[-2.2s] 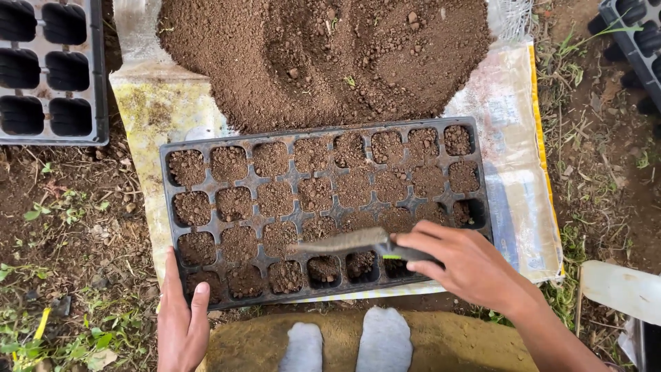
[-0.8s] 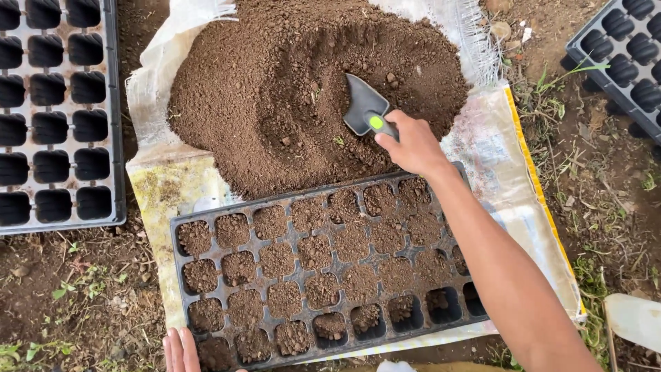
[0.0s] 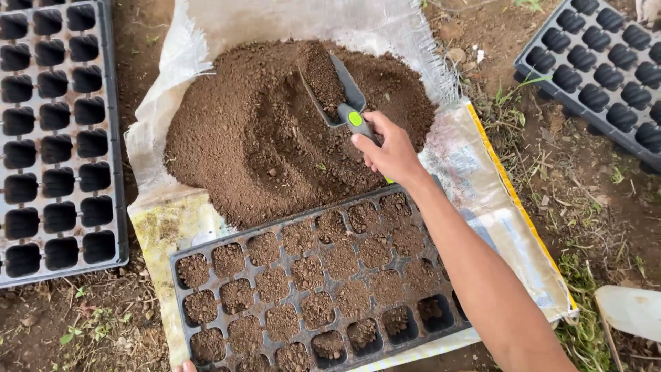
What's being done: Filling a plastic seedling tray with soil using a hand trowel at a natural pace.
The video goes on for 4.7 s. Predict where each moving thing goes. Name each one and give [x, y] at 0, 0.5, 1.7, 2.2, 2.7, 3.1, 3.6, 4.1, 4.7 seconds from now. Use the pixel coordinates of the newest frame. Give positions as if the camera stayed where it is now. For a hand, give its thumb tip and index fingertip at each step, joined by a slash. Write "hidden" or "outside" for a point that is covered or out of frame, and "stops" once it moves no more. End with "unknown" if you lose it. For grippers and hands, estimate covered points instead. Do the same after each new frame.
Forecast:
dark hand trowel with green-accented handle: [344, 104] [348, 119] [399, 310] [410, 244] [365, 235] [356, 212] [346, 205] [345, 206] [354, 185]
right hand: [356, 137]/[356, 121] [364, 157]/[361, 137] [433, 324]/[424, 302] [435, 275]/[427, 244] [390, 256]/[378, 232] [382, 236]/[377, 209] [371, 230]/[362, 197] [374, 226]/[368, 201] [381, 208]/[376, 187]

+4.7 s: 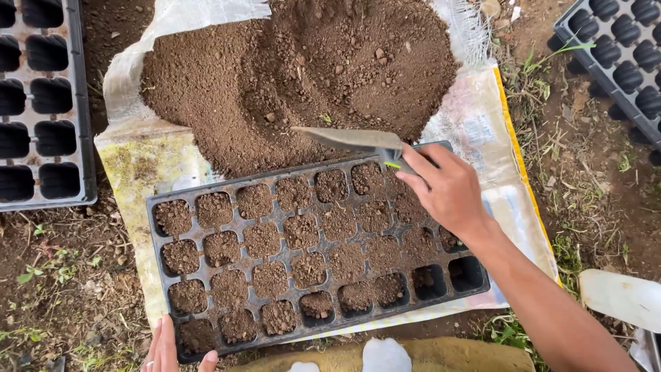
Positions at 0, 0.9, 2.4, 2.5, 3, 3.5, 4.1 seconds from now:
dark hand trowel with green-accented handle: [376, 143] [444, 140] [256, 176] [256, 199] [365, 100] [355, 78] [347, 51]
left hand: [214, 346]/[168, 320] [208, 348]/[165, 318] [193, 348]/[167, 321] [193, 345]/[167, 320] [179, 340]/[157, 310] [189, 317]/[165, 298] [145, 303]/[131, 268]
right hand: [402, 173]/[402, 147] [464, 165]/[469, 144] [292, 209]/[281, 177] [297, 222]/[285, 195] [371, 146]/[375, 116] [362, 112]/[366, 96] [351, 93]/[356, 73]

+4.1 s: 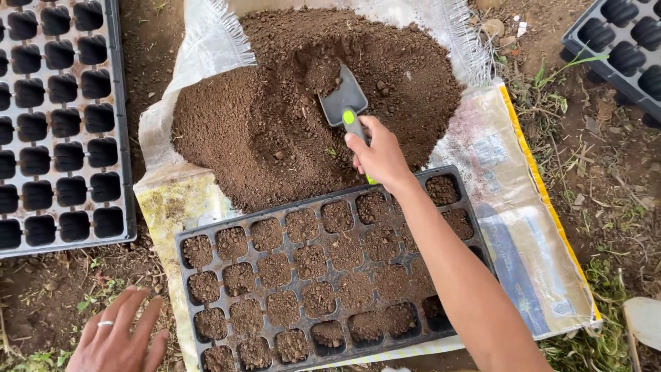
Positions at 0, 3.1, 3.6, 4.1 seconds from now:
dark hand trowel with green-accented handle: [345, 103] [522, 228] [514, 223] [518, 230]
right hand: [349, 141]/[355, 121] [580, 259]/[558, 231] [569, 250]/[542, 227] [575, 260]/[555, 242]

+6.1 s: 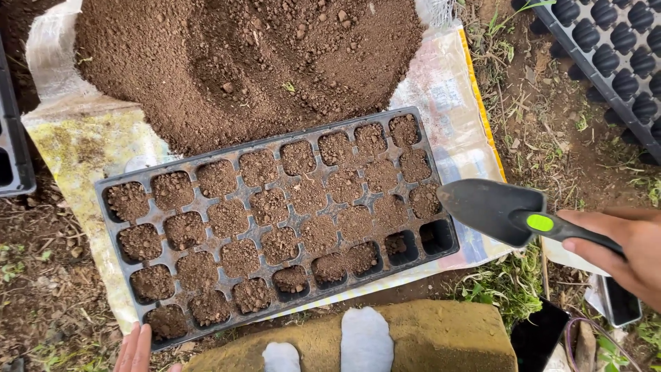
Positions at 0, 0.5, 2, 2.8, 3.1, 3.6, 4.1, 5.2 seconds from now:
dark hand trowel with green-accented handle: [515, 216] [505, 173] [500, 183] [480, 208] [468, 195] [460, 201] [461, 219] [438, 204]
left hand: [180, 366]/[147, 329] [175, 366]/[140, 329] [173, 364]/[143, 329] [158, 366]/[140, 334] [160, 368]/[142, 334] [149, 364]/[138, 332] [146, 367]/[139, 334] outside/[68, 347]
right hand: [576, 241]/[565, 211] [546, 199]/[534, 173] [540, 207]/[524, 178] [525, 232]/[504, 205] [509, 214]/[492, 192] [503, 217]/[482, 196] [508, 232]/[485, 211] [487, 216]/[460, 190]

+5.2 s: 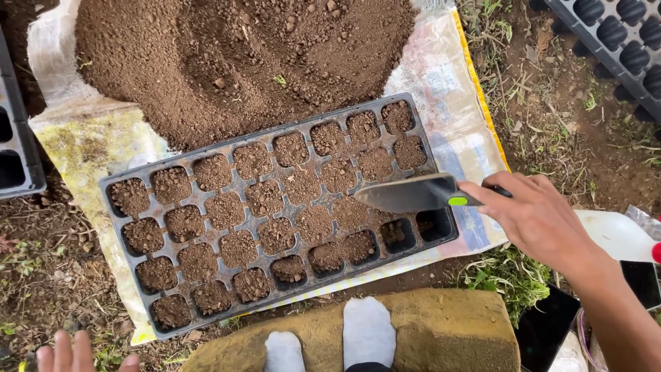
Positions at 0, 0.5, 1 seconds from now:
dark hand trowel with green-accented handle: [436, 193] [457, 203] [413, 214]
right hand: [486, 205]/[459, 178] [508, 215]/[483, 190] [460, 229]/[439, 203]

